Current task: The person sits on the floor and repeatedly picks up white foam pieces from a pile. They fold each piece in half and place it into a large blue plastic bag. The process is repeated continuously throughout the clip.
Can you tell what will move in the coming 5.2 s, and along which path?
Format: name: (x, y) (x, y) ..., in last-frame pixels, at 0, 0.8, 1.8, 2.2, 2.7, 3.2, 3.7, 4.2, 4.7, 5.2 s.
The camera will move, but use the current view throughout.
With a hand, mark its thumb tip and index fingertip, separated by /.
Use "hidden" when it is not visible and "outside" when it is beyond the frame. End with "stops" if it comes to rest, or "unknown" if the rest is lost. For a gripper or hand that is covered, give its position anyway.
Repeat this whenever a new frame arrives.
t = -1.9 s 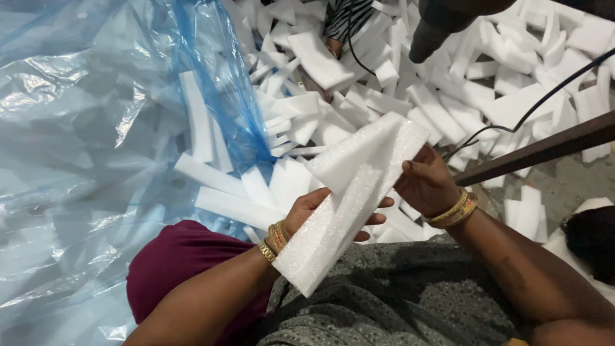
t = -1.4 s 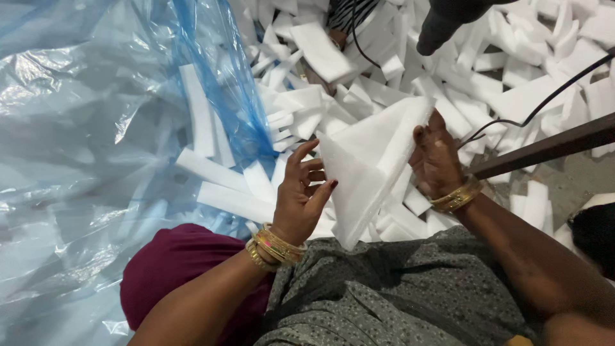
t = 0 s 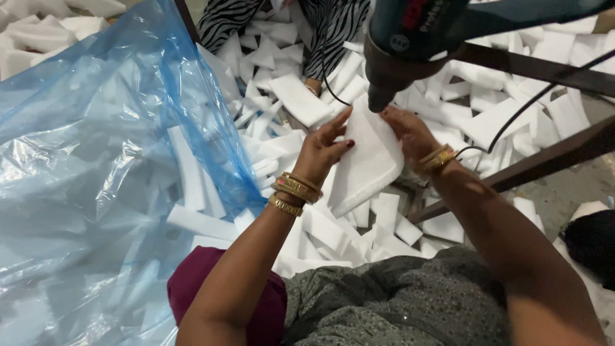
assembled white foam corner protector: (365, 159) (377, 210) (347, 213) (344, 201) (355, 207) (369, 205) (365, 199) (363, 194) (367, 179) (363, 121)
left hand: (352, 145)/(350, 108) (368, 195)/(362, 160) (339, 205)/(321, 159) (305, 180)/(308, 162) (337, 211)/(333, 166) (361, 214)/(355, 166) (369, 211)/(350, 158) (365, 208)/(344, 163) (363, 185)/(353, 142) (359, 122)/(347, 77)
right hand: (386, 112)/(370, 110) (388, 167)/(370, 153) (373, 176)/(359, 156) (357, 224)/(352, 184) (400, 170)/(386, 148) (391, 181)/(379, 157) (383, 170)/(371, 153) (380, 169)/(369, 153) (393, 146)/(372, 139) (396, 80)/(377, 79)

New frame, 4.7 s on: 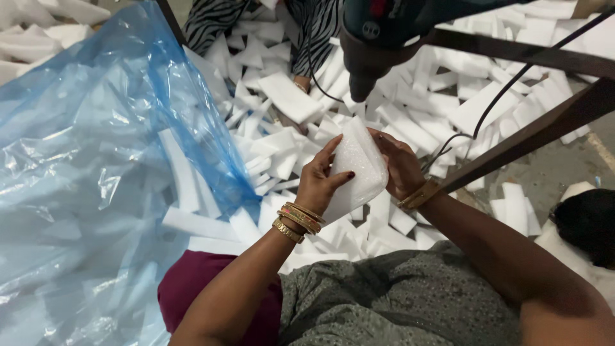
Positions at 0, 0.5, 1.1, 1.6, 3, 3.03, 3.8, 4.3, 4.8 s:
assembled white foam corner protector: (357, 170) (349, 112) (368, 195) (356, 200) (345, 208) (344, 208) (342, 205) (340, 210) (334, 199)
left hand: (353, 176)/(340, 134) (344, 114)/(330, 68) (363, 201)/(355, 154) (354, 209)/(344, 160) (356, 224)/(326, 157) (358, 223)/(327, 156) (364, 212)/(327, 154) (329, 189)/(317, 151) (303, 176)/(298, 145)
right hand: (380, 135)/(360, 130) (379, 69)/(361, 68) (380, 166)/(368, 142) (368, 172)/(355, 147) (358, 177)/(345, 158) (357, 177)/(345, 159) (352, 176)/(341, 160) (352, 180)/(340, 159) (353, 198)/(348, 148)

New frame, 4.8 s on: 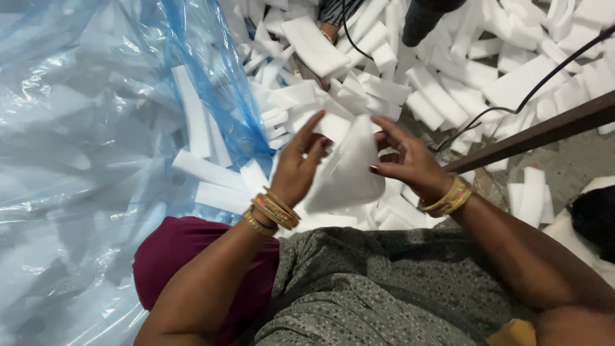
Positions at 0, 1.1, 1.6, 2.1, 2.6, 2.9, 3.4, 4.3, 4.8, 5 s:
long white foam strip: hidden hidden hidden (335, 173) (335, 173) (327, 148) (277, 119) (247, 99) (280, 111) (278, 108)
white foam triangle: (333, 121) (333, 121) (333, 121) (333, 121) (333, 121) (333, 121) (333, 121) (344, 127) (322, 119) (314, 129)
left hand: (322, 142)/(322, 108) outside/(13, 59) (275, 102)/(275, 82) (284, 143)/(279, 120) (279, 152)/(274, 131) (288, 155)/(263, 154) (288, 121)/(268, 128) (259, 77)/(246, 66) (305, 97)/(287, 84) (307, 103)/(291, 82)
right hand: (371, 172)/(372, 120) (390, 185)/(379, 161) (389, 175)/(379, 155) (353, 165)/(360, 161) (345, 175)/(353, 166) (360, 145)/(365, 143) (322, 153)/(316, 153) (358, 149)/(360, 143) (358, 139)/(358, 129) (335, 153)/(337, 127)

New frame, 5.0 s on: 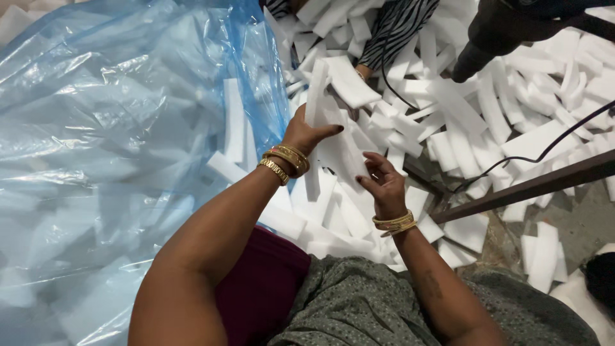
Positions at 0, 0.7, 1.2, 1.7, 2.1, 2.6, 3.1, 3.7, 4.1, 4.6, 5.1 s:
long white foam strip: (314, 130) (321, 143) (318, 143) (315, 177) (336, 184) (355, 204) (359, 208) (374, 192) (399, 149) (423, 175) (390, 208)
white foam triangle: (344, 154) (353, 157) (366, 178) (389, 201) (402, 197) (391, 190) (393, 193) (409, 176) (432, 141) (454, 155) (431, 186)
left hand: (342, 129)/(328, 108) (336, 140)/(329, 125) (330, 143)/(324, 148) (330, 178)/(310, 169) (350, 159)/(346, 158) (355, 172)/(359, 149) (360, 180)/(366, 151) (372, 151)/(383, 134) (391, 108)/(410, 102) (413, 119)/(425, 106) (382, 172)/(391, 138)
right hand: (359, 179)/(364, 155) (370, 173)/(363, 154) (386, 182)/(370, 176) (415, 200)/(405, 190) (426, 204)/(414, 192) (415, 204)/(404, 167) (408, 195)/(402, 163) (417, 176)/(412, 147) (436, 133)/(430, 110) (457, 147)/(449, 129) (440, 179)/(429, 152)

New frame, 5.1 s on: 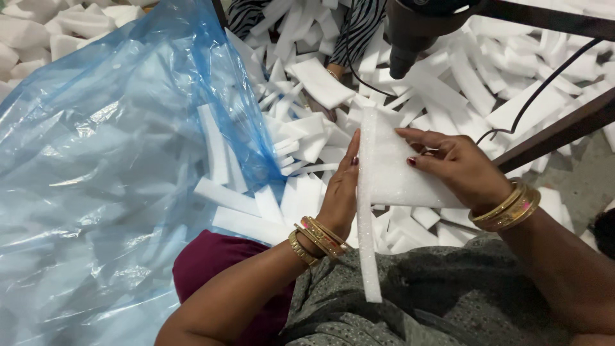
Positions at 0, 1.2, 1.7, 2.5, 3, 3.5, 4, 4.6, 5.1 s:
long white foam strip: (366, 202) (298, 148) (256, 137) (273, 146) (316, 185) (347, 199) (349, 195) (373, 143) (391, 135)
white foam triangle: (402, 173) (322, 150) (290, 129) (309, 163) (339, 205) (375, 221) (374, 220) (404, 177) (428, 169)
white foam triangle: hidden hidden hidden (372, 177) (389, 169) (378, 175) (378, 175) (403, 130) (430, 115)
left hand: (356, 166)/(359, 130) (284, 111)/(296, 106) (240, 94)/(231, 78) (268, 112)/(274, 105) (325, 160)/(317, 132) (347, 174)/(339, 140) (348, 170)/(343, 139) (366, 108)/(370, 91) (382, 83)/(387, 70)
right hand: (413, 162)/(399, 136) (330, 159)/(326, 158) (349, 191)/(331, 184) (396, 178)/(371, 170) (418, 179)/(407, 153) (400, 180)/(386, 151) (397, 179)/(386, 148) (421, 120)/(407, 113) (450, 100)/(436, 89)

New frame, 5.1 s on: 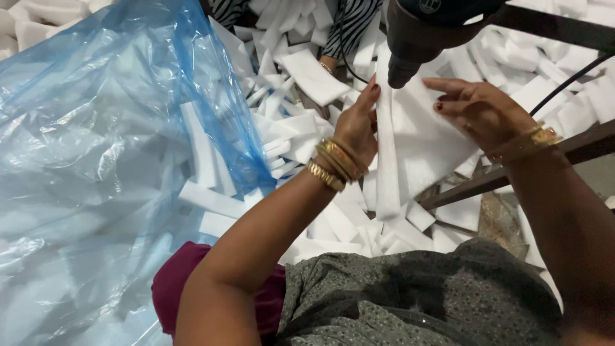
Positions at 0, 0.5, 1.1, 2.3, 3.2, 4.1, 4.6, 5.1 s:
long white foam strip: (386, 139) (366, 192) (349, 202) (334, 207) (339, 209) (386, 184) (373, 187) (379, 198)
white foam triangle: (423, 173) (398, 227) (375, 233) (364, 234) (417, 259) (365, 151) (362, 154) (369, 162)
white foam triangle: (425, 120) (406, 170) (386, 180) (372, 182) (376, 218) (337, 196) (336, 186) (353, 200)
left hand: (377, 88)/(382, 75) (366, 157)/(365, 121) (357, 172)/(354, 135) (335, 170)/(339, 140) (349, 201)/(356, 164) (299, 172)/(315, 173) (332, 195)/(315, 153) (352, 192)/(339, 151)
right hand: (444, 105)/(430, 94) (422, 165)/(410, 136) (397, 176)/(391, 137) (384, 176)/(376, 137) (398, 169)/(385, 135) (426, 145)/(409, 128) (403, 143)/(393, 133) (391, 153)/(380, 145)

